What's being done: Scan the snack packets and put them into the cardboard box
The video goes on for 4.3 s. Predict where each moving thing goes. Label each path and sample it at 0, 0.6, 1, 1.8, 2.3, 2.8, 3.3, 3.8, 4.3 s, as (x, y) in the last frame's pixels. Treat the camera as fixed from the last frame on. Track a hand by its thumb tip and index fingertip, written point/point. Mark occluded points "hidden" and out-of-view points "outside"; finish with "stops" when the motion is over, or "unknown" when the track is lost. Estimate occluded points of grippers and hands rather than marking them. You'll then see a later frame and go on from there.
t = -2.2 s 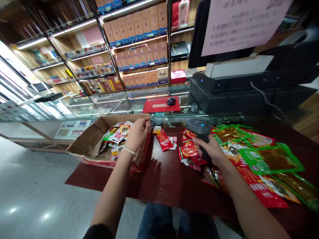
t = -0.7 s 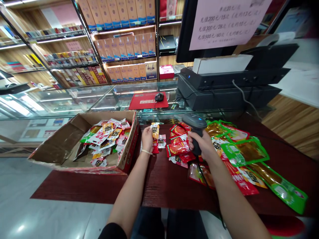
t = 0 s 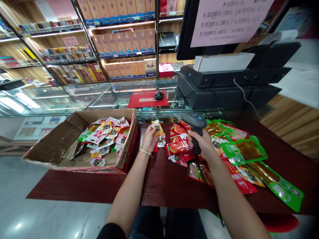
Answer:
black handheld barcode scanner: (195, 127) (195, 127) (195, 126) (181, 134) (187, 128) (184, 131) (185, 131) (192, 128) (190, 127)
small yellow and white snack packet: (158, 129) (155, 131) (156, 130) (153, 123) (159, 121) (140, 124) (122, 128) (105, 131) (105, 131)
long red snack packet: (156, 147) (156, 147) (156, 147) (156, 147) (156, 147) (156, 147) (156, 147) (152, 135) (154, 136)
left hand: (157, 127)/(157, 126) (148, 124)/(158, 122) (154, 126)/(156, 126) (150, 127)/(150, 124) (157, 122)/(156, 120) (96, 120)/(91, 111) (116, 121)/(119, 114) (160, 139)/(154, 130) (157, 141)/(153, 134)
right hand: (187, 130)/(192, 131) (186, 131)/(193, 132) (187, 131)/(193, 133) (177, 143)/(180, 139) (180, 136)/(185, 139) (176, 137)/(182, 140) (178, 137)/(183, 139) (185, 132)/(190, 136) (184, 133)/(188, 135)

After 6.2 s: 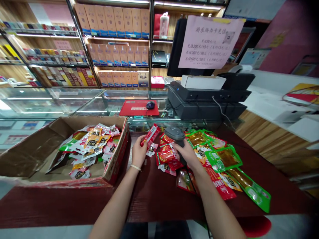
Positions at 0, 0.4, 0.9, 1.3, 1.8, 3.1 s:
black handheld barcode scanner: (176, 137) (182, 136) (180, 135) (204, 148) (232, 168) (195, 163)
long red snack packet: (151, 135) (130, 120) (99, 132) (77, 140) stops
long red snack packet: (167, 155) (167, 155) (167, 155) (167, 155) (171, 155) (154, 135)
left hand: (147, 141)/(148, 136) (119, 130)/(121, 121) (81, 138)/(84, 131) (108, 136)/(111, 128) (171, 162)/(172, 151) (156, 144)/(154, 141)
right hand: (172, 143)/(176, 143) (176, 140)/(180, 142) (173, 140)/(177, 141) (196, 153)/(200, 154) (222, 171)/(224, 176) (189, 172)/(194, 158)

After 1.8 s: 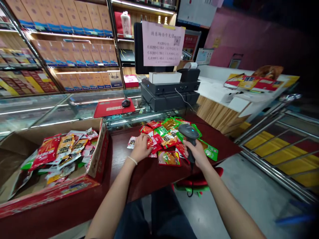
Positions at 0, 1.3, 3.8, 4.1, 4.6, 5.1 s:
black handheld barcode scanner: (189, 136) (166, 140) (182, 138) (182, 139) (177, 138) (164, 141)
long red snack packet: (151, 141) (132, 129) (82, 147) stops
long red snack packet: hidden (148, 144) (154, 145) (153, 145) (135, 137) (133, 133)
left hand: (151, 147)/(150, 138) (135, 134)/(134, 133) (156, 150)/(155, 143) (156, 153)/(155, 147) (123, 137)/(124, 138) (122, 136)/(123, 138)
right hand: (184, 140)/(187, 143) (163, 148)/(166, 137) (176, 144)/(179, 141) (177, 145)/(180, 144) (172, 145)/(175, 142) (161, 149)/(163, 137)

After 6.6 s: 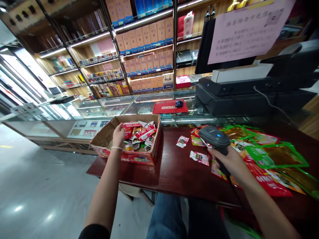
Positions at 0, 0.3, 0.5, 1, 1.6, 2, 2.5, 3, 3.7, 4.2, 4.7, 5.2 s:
black handheld barcode scanner: (216, 142) (224, 141) (240, 145) (300, 173) (308, 185) (300, 183) (254, 160) (228, 154) (219, 154) (218, 155) (221, 151) (207, 147)
clear orange snack pouch with red edges: (219, 171) (219, 171) (219, 171) (234, 176) (230, 174) (223, 169) (192, 142) (174, 146) (180, 142) (182, 142) (179, 135) (134, 129)
right hand: (207, 148)/(215, 152) (216, 148)/(223, 150) (229, 151)/(236, 152) (284, 179)/(294, 183) (292, 190)/(301, 195) (284, 189)/(295, 192) (244, 167)/(251, 165) (219, 162)/(226, 163) (213, 161)/(218, 155) (212, 162)/(217, 161) (213, 159)/(219, 160) (200, 155)/(206, 156)

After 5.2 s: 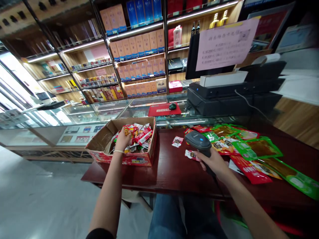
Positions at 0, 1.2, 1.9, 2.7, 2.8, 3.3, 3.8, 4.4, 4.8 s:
black handheld barcode scanner: (199, 143) (222, 149) (206, 153) (213, 145) (210, 142) (203, 140) (208, 139) (199, 126) (192, 133)
clear orange snack pouch with red edges: (131, 131) (131, 149) stops
small pink and white snack packet: (192, 155) (196, 151) (181, 139) (175, 127) (167, 122) (146, 129) stops
small white and pink snack packet: (177, 141) (177, 141) (177, 141) (177, 141) (177, 141) (177, 141) (179, 141) (175, 135) (168, 132)
left hand: (130, 133)/(127, 127) (195, 153)/(194, 153) (183, 144)/(180, 138) (175, 131)/(174, 127) (166, 125)/(165, 120) (138, 123)/(139, 120) (180, 138)/(179, 135) (174, 134)/(175, 133) (172, 134)/(168, 129)
right hand: (193, 150)/(199, 151) (216, 154)/(221, 155) (205, 161)/(207, 151) (206, 152)/(210, 153) (202, 149)/(208, 152) (196, 146)/(201, 147) (202, 144)/(207, 145) (194, 130)/(199, 132) (190, 139)/(191, 132)

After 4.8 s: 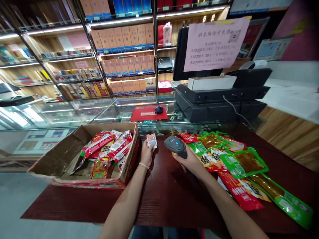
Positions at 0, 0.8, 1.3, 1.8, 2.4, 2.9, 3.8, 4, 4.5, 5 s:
black handheld barcode scanner: (176, 147) (184, 143) (184, 144) (192, 141) (221, 137) (217, 135) (186, 144) (187, 143) (195, 140) (184, 143)
small white and pink snack packet: (152, 141) (154, 141) (125, 129) (122, 137) (119, 146) stops
long red snack packet: (178, 142) (178, 142) (178, 142) (178, 142) (185, 140) (184, 138) (158, 135) (158, 135) (161, 132) hidden
left hand: (155, 145)/(151, 138) (156, 144)/(154, 139) (123, 134)/(117, 123) (121, 137)/(123, 131) (189, 148)/(191, 139) (188, 142)/(191, 139) (157, 141)/(154, 138) (157, 141)/(154, 138) (157, 135)/(157, 133) unknown
right hand: (174, 156)/(176, 145) (179, 149)/(184, 155) (177, 150)/(181, 156) (185, 144)/(189, 149) (212, 138)/(214, 138) (209, 138)/(212, 139) (182, 151)/(185, 150) (182, 150)/(186, 150) (189, 145)/(192, 151) (177, 150)/(180, 157)

